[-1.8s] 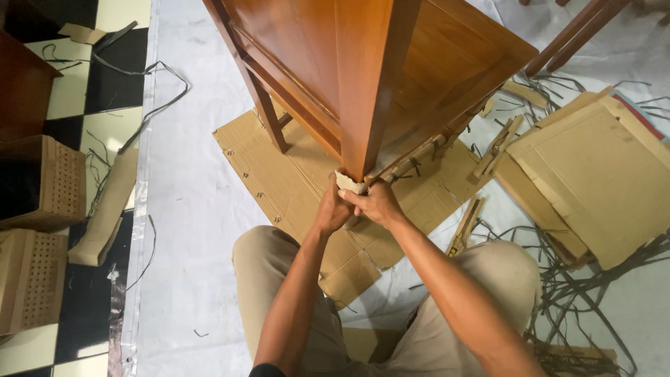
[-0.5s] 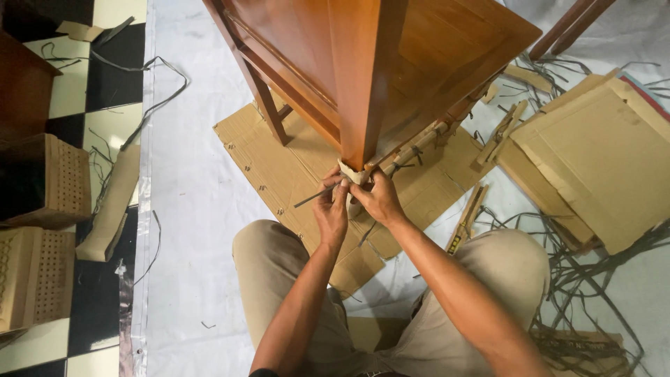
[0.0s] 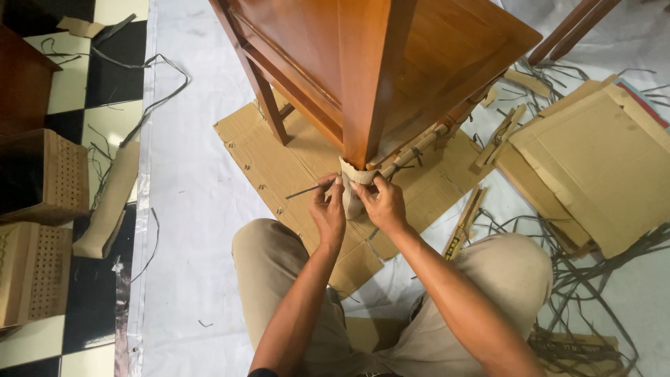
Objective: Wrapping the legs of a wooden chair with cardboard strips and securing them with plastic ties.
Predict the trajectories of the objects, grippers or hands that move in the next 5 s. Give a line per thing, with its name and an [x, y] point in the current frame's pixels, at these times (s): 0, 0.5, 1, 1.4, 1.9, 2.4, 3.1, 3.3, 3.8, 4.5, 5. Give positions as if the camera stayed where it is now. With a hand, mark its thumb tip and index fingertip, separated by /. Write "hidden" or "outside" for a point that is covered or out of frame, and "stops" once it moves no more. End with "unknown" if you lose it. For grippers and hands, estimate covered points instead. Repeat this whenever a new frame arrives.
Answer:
dark plastic tie: [329, 183] [344, 190] [352, 186] [356, 185] [356, 188] [354, 195] [348, 198] [343, 198] [348, 191] stops
left hand: [339, 178]/[336, 178] [354, 181]/[351, 183] [354, 182]/[351, 186] [356, 183]/[351, 186] [356, 189]/[353, 189] [358, 202]/[354, 207] [351, 215]/[350, 200] [346, 198]/[352, 201] [336, 187]/[337, 182] [332, 190]/[341, 182] [326, 185]/[332, 176]
right hand: [353, 186]/[367, 189] [358, 188]/[378, 181] [365, 187]/[374, 179] [363, 185]/[368, 179] [363, 196]/[360, 193] [358, 200]/[353, 196] [349, 198]/[351, 197] [352, 199]/[354, 196] [358, 202]/[357, 195] [365, 199]/[362, 192] [367, 200]/[363, 194]

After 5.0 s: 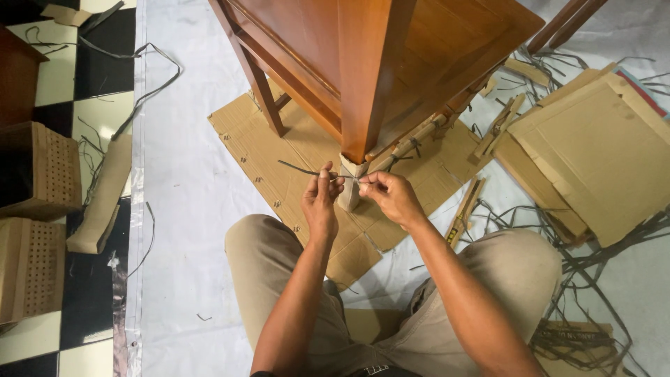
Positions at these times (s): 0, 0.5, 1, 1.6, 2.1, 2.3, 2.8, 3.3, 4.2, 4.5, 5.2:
left hand: [322, 172]/[328, 164] [339, 184]/[347, 177] [328, 181]/[344, 176] [353, 178]/[355, 178] [356, 192]/[354, 182] [357, 197]/[352, 201] [342, 181]/[342, 192] [338, 168]/[343, 173] [333, 172]/[339, 178] [354, 186]/[353, 187] [355, 178]/[353, 174]
right hand: [363, 188]/[360, 181] [359, 190]/[352, 182] [356, 186]/[355, 184] [364, 180]/[362, 175] [362, 189]/[359, 182] [361, 189]/[360, 184] [364, 186]/[361, 180] [369, 178]/[367, 174] [368, 175]/[368, 178] [357, 183]/[352, 174] [363, 183]/[356, 181]

